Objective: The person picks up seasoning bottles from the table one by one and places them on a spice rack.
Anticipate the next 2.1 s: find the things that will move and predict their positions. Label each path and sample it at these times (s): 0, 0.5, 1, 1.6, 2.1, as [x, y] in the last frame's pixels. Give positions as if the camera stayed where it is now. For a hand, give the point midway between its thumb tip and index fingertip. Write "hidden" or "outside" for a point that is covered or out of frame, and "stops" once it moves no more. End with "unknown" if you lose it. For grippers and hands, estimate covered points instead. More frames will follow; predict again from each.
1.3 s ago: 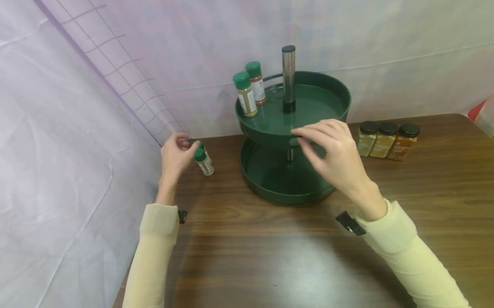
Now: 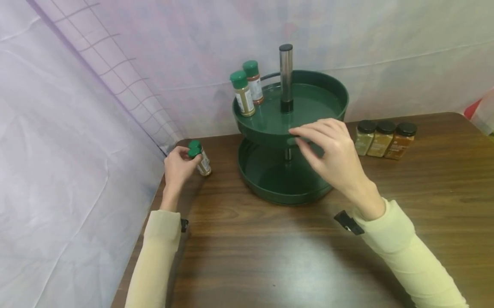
green-capped bottle of beige seasoning: [201, 162] [198, 154] [192, 139] [197, 107] [218, 90]
left hand: [194, 154] [189, 145] [182, 129] [188, 93] [209, 74]

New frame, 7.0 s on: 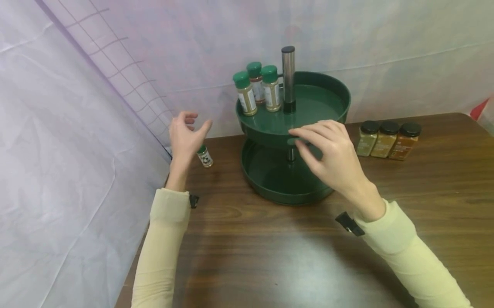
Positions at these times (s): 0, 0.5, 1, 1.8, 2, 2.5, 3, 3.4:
green-capped bottle with picture label: [204, 156] [204, 156] [204, 156] [204, 155] [201, 152] [194, 139] [196, 115] [207, 97]
left hand: [202, 119] [198, 132] [198, 140] [198, 144] [194, 142] [185, 127] [186, 98] [198, 76]

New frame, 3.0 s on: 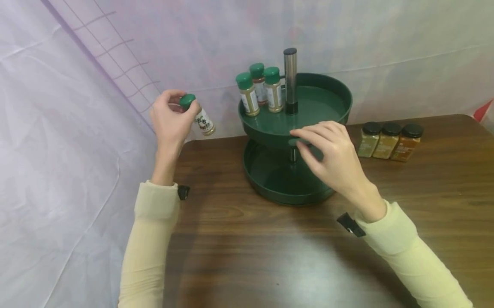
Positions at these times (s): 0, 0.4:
green-capped bottle with picture label: [199, 115] [210, 98]
left hand: [189, 99] [201, 77]

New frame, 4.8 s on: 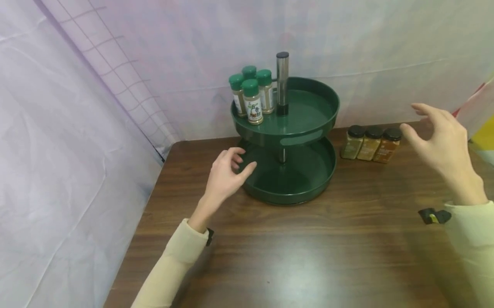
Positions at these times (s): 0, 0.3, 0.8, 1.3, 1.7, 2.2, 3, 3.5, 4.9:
black-lidded square jar of red-brown spice: [387, 146] [387, 146] [387, 146] [387, 145] [386, 145] [391, 147] [372, 134] [343, 135] hidden
left hand: [248, 158] [255, 168] [260, 178] [258, 186] [258, 189] stops
right hand: [406, 115] [402, 119] [393, 126] [385, 134] [385, 135] [393, 134] [376, 120] [346, 122] unknown

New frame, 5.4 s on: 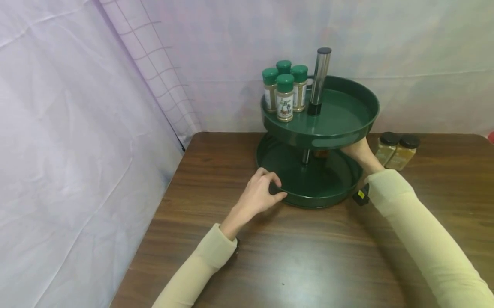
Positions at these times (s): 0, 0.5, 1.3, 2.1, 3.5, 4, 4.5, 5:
black-lidded square jar of yellow spice: [404, 152] [404, 152] [404, 152] [404, 152] [403, 154] [415, 150] [420, 139] [392, 135]

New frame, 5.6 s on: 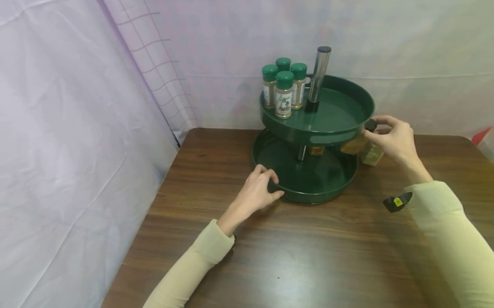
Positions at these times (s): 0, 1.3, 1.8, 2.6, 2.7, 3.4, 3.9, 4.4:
black-lidded square jar of yellow spice: [358, 139] [336, 149] stops
right hand: [364, 126] [346, 134] [349, 133] [376, 125] [380, 126] [384, 137] stops

